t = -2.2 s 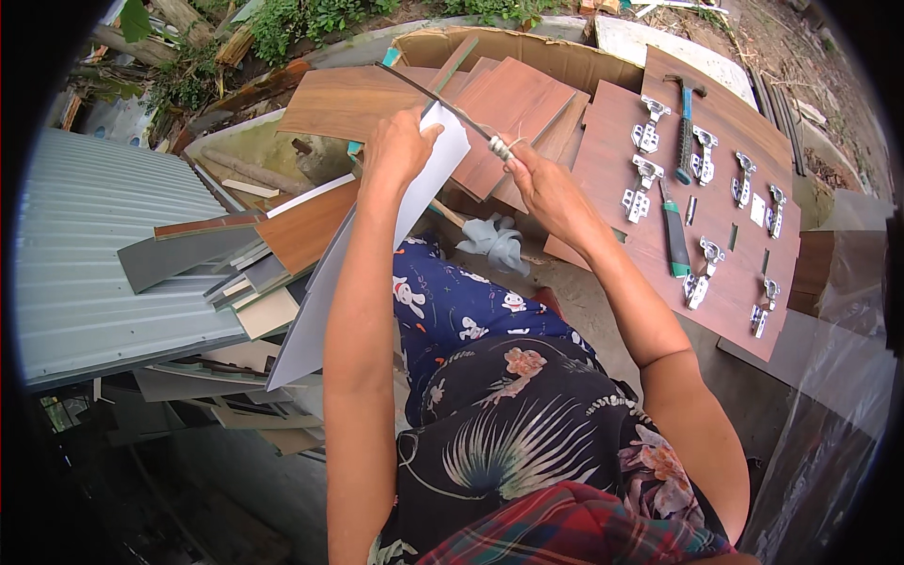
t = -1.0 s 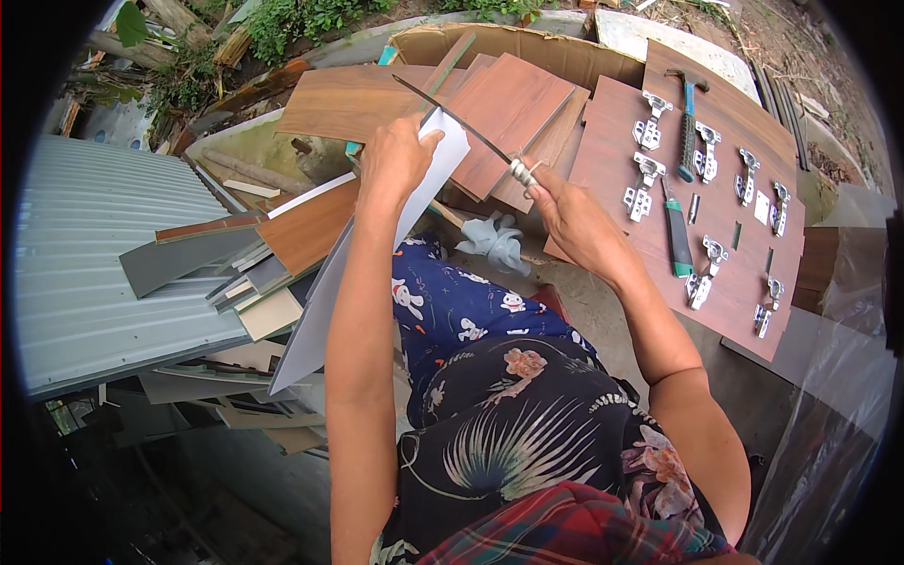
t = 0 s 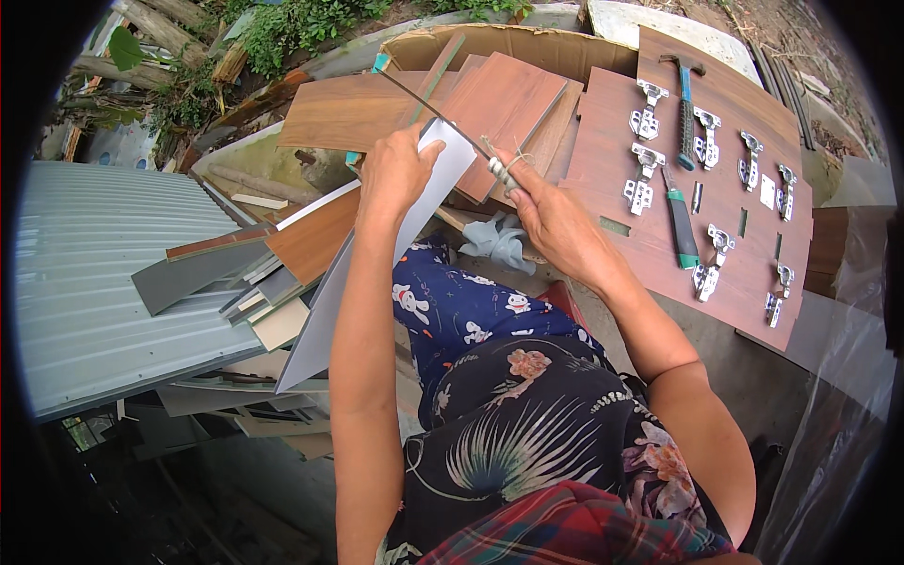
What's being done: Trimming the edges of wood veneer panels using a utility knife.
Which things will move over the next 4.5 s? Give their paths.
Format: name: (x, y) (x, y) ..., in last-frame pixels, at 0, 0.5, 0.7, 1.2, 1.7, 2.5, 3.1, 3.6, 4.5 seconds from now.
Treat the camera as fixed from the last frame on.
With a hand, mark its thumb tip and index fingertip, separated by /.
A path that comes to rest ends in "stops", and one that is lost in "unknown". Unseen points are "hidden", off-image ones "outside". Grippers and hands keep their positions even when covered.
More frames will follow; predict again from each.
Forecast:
long knife with cloth-wrapped handle: (480, 150) (438, 115) (471, 148) (435, 107) (491, 159) (507, 175) (511, 156) (501, 167) (500, 174)
right hand: (518, 192)/(503, 149) (473, 152)/(458, 119) (499, 193)/(489, 156) (468, 143)/(456, 111) (519, 198)/(510, 158) (533, 222)/(527, 180) (544, 199)/(529, 168) (534, 211)/(523, 168) (523, 218)/(519, 178)

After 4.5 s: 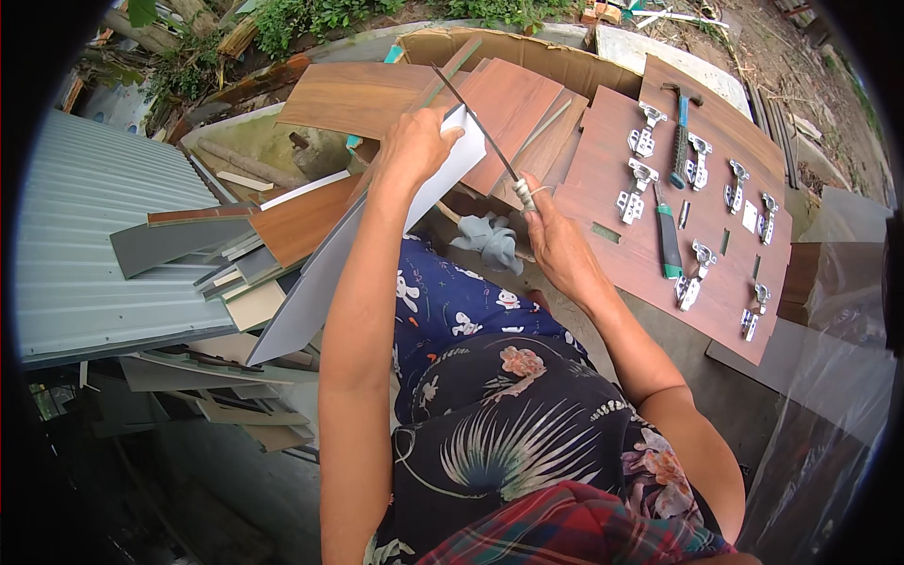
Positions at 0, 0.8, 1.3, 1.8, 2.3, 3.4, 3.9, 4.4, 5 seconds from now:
white veneer panel: (410, 215) (359, 249) (357, 252) (360, 254) stops
long knife with cloth-wrapped handle: (510, 169) (514, 153) (516, 155) (483, 93) (498, 105) (504, 133) (477, 87) (512, 121) (519, 149)
right hand: (527, 213)/(526, 176) (533, 196)/(527, 160) (528, 202)/(527, 166) (505, 143)/(502, 132) (523, 151)/(517, 136) (520, 174)/(521, 177) (504, 132)/(506, 136) (533, 163)/(532, 166) (532, 195)/(532, 195)

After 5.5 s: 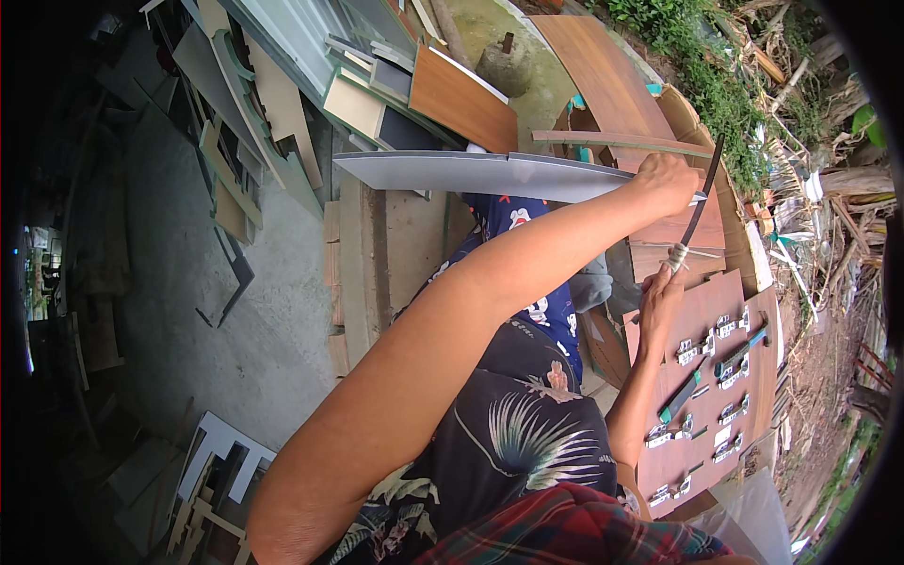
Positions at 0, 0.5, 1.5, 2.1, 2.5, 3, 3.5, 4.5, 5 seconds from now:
white veneer panel: (511, 175) (509, 178) (504, 174) (524, 170) (541, 156) (587, 191) (586, 188) (591, 195) (559, 190)
long knife with cloth-wrapped handle: (689, 232) (698, 203) (673, 258) (663, 257) (674, 241) (677, 252) (690, 188) (660, 294) (692, 233)
left hand: (678, 194)/(673, 190) (675, 190)/(674, 185) (674, 190)/(668, 179) (671, 191)/(665, 174) (666, 176)/(656, 159) (668, 190)/(659, 176) (667, 183)/(658, 171) (673, 189)/(667, 176) (671, 229)/(666, 212)
right hand: (667, 265)/(664, 257) (683, 240)/(677, 239) (653, 287)/(654, 275) (645, 285)/(646, 280) (658, 281)/(663, 275) (658, 291)/(663, 286) (677, 223)/(674, 232) (641, 327)/(648, 317) (667, 276)/(670, 279)

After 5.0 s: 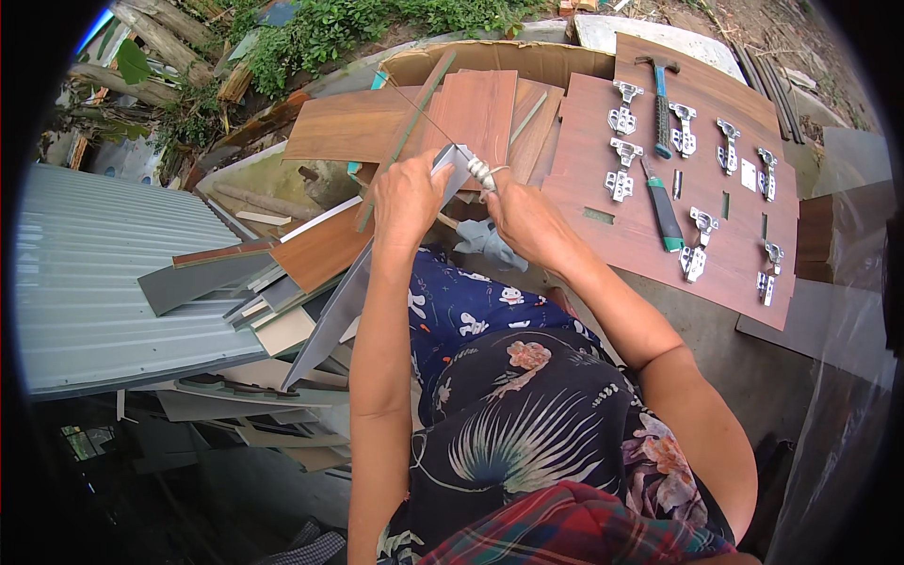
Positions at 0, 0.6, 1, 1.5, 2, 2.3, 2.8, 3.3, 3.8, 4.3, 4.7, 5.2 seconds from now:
white veneer panel: (363, 268) (366, 239) (364, 259) (363, 258) (363, 260) (360, 257) (328, 251) (362, 225) (364, 142) (380, 130) (361, 136) (360, 133)
long knife with cloth-wrapped handle: (459, 148) (507, 205) (499, 122) (488, 118) (491, 125) stops
left hand: (451, 168)/(439, 162) (349, 147)/(341, 139) (359, 177)/(354, 167) (349, 203)/(343, 194) (348, 218)/(343, 204) (307, 228)/(312, 215) (243, 204)/(225, 184) (303, 353)/(281, 351) (397, 358)/(375, 358) (401, 351)/(382, 348) (398, 338)/(382, 332) (399, 339)/(388, 331)
right hand: (489, 196)/(502, 189) (536, 260)/(532, 240) (524, 165)/(527, 137) (514, 152)/(513, 118) (424, 228)/(422, 173) (387, 289)/(377, 257) (365, 300)/(363, 289) (364, 203)/(372, 207) (363, 124)/(368, 128) (387, 101)/(401, 101) (371, 165)/(364, 156) (404, 174)/(393, 169)

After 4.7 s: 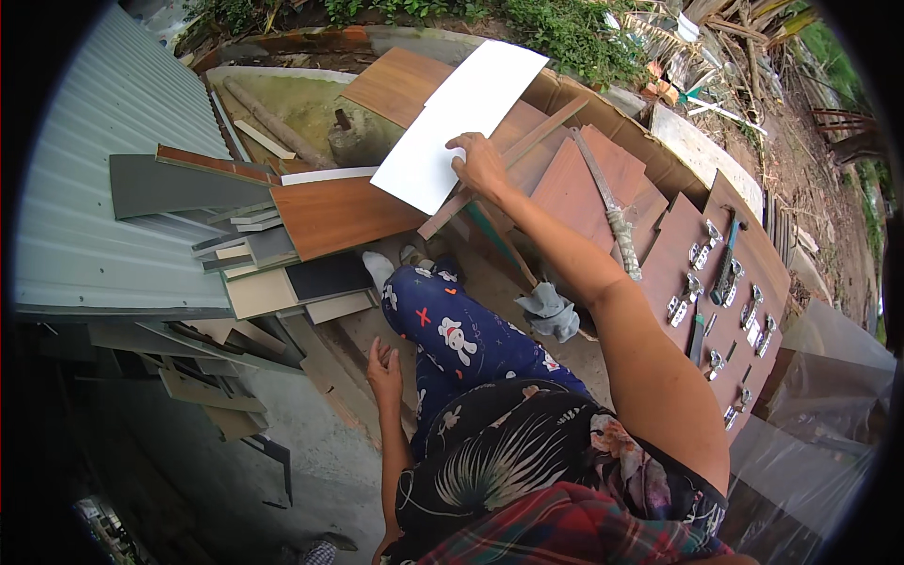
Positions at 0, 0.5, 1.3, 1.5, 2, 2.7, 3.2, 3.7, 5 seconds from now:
green and black utility knife: (696, 338) (696, 338) (696, 332) (696, 332) (716, 320) (494, 331) (501, 338) (529, 359) (510, 353)
left hand: (395, 352)/(376, 337) (396, 353)/(383, 339) (388, 337)/(379, 324) (385, 342)/(375, 328) (386, 354)/(376, 342) (361, 352)/(352, 344) (380, 369)/(372, 360) (359, 402)/(353, 392) (363, 421)/(359, 410)
right hand: (454, 162)/(448, 147) (485, 192)/(475, 179) (687, 333)/(707, 315) (687, 331)/(706, 317) (712, 317)/(723, 305) (509, 303)/(493, 302) (506, 306)/(493, 303) (531, 316)/(517, 316) (508, 322)/(497, 324)

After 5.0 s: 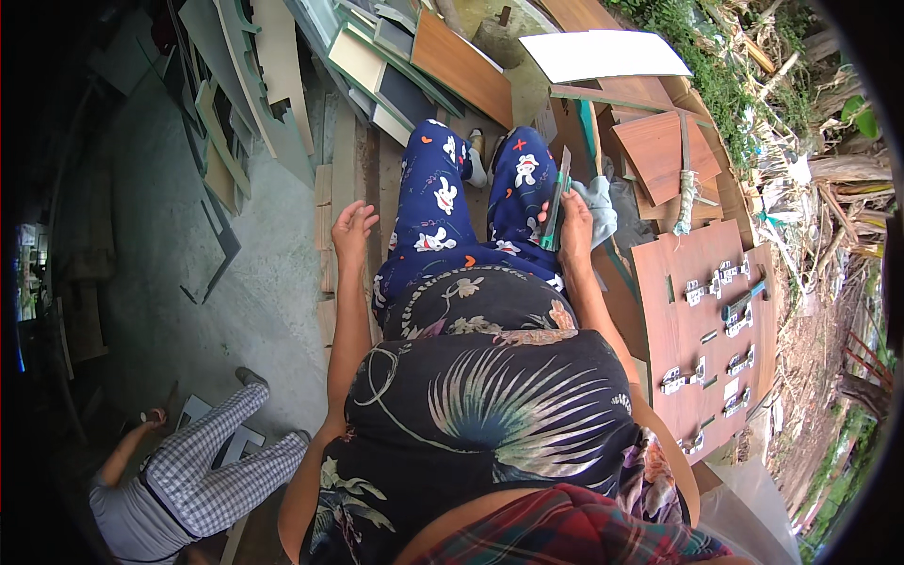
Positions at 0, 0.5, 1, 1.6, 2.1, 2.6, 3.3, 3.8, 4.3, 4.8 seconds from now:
green and black utility knife: (557, 206) (544, 201) (546, 169) (536, 161) (540, 165) (543, 163) (542, 150) (533, 146) (459, 156) (458, 163)
brown wood-grain panel with green edge: (462, 71) (462, 71) (462, 71) (462, 71) (455, 65) (475, 54) (441, 80) (436, 146) (416, 180) (418, 176)
left hand: (360, 207)/(362, 200) (325, 188)/(326, 177) (357, 172)/(358, 164) (387, 111)/(387, 106) (414, 72)/(398, 73) (461, 47)/(448, 53) (411, 93)/(403, 96) (398, 172)/(392, 169) (388, 198)/(383, 189) (423, 167)/(412, 164)
right hand: (565, 190)/(553, 188) (538, 189)/(538, 185) (534, 173)/(537, 164) (525, 172)/(540, 159) (529, 176)/(544, 161) (530, 173)/(549, 157) (530, 161)/(546, 149) (522, 159)/(535, 148) (449, 144)/(442, 144) (444, 155)/(442, 152)

